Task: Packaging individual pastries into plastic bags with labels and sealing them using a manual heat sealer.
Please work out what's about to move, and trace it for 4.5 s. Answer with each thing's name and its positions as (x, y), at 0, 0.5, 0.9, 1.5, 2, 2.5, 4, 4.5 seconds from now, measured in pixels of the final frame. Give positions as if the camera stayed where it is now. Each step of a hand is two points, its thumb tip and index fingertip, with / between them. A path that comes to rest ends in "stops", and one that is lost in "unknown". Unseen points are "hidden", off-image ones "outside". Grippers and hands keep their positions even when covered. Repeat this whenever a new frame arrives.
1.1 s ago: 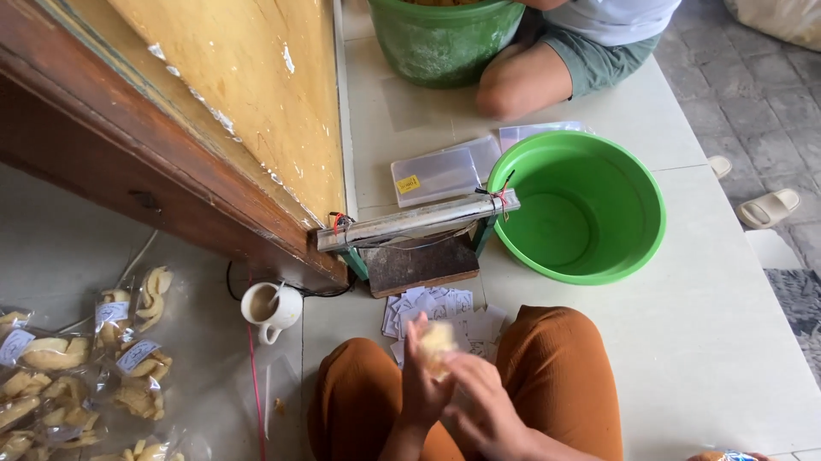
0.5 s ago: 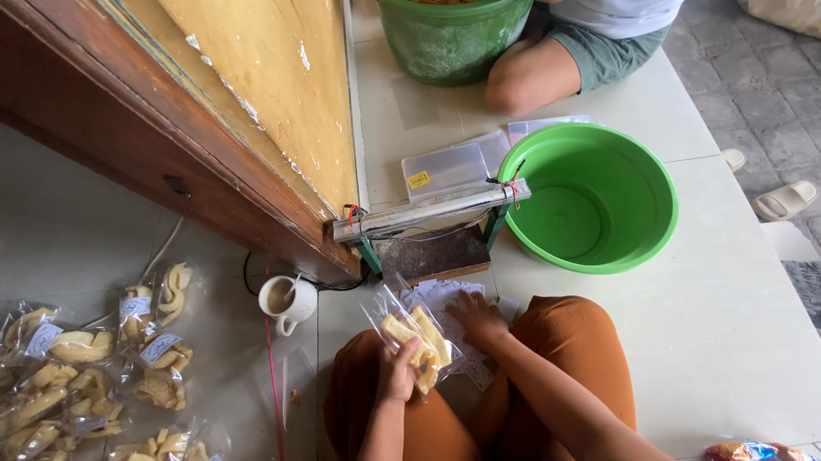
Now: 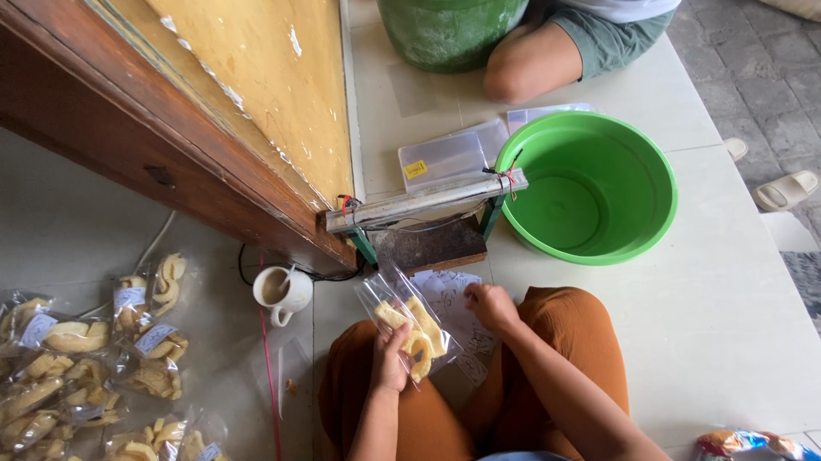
clear plastic bag of pastries: (409, 327) (418, 326) (419, 325) (460, 332) (458, 331) (465, 338) (473, 324) (458, 305)
white printed paper label: hidden (463, 285) (469, 276) (521, 255) (478, 311) (472, 340) (478, 339) (462, 319)
left hand: (409, 327)/(399, 300) (403, 317)/(399, 299) (425, 331)/(406, 301) (472, 361)/(441, 303) (470, 367)/(439, 298) (473, 378)/(452, 301) (429, 320)/(443, 315) (436, 316)/(431, 306)
right hand: (467, 302)/(468, 299) (477, 291)/(479, 286) (482, 285)/(482, 277) (531, 259)/(541, 240) (497, 308)/(495, 313) (492, 328)/(488, 330) (522, 292)/(506, 304) (489, 302)/(485, 292)

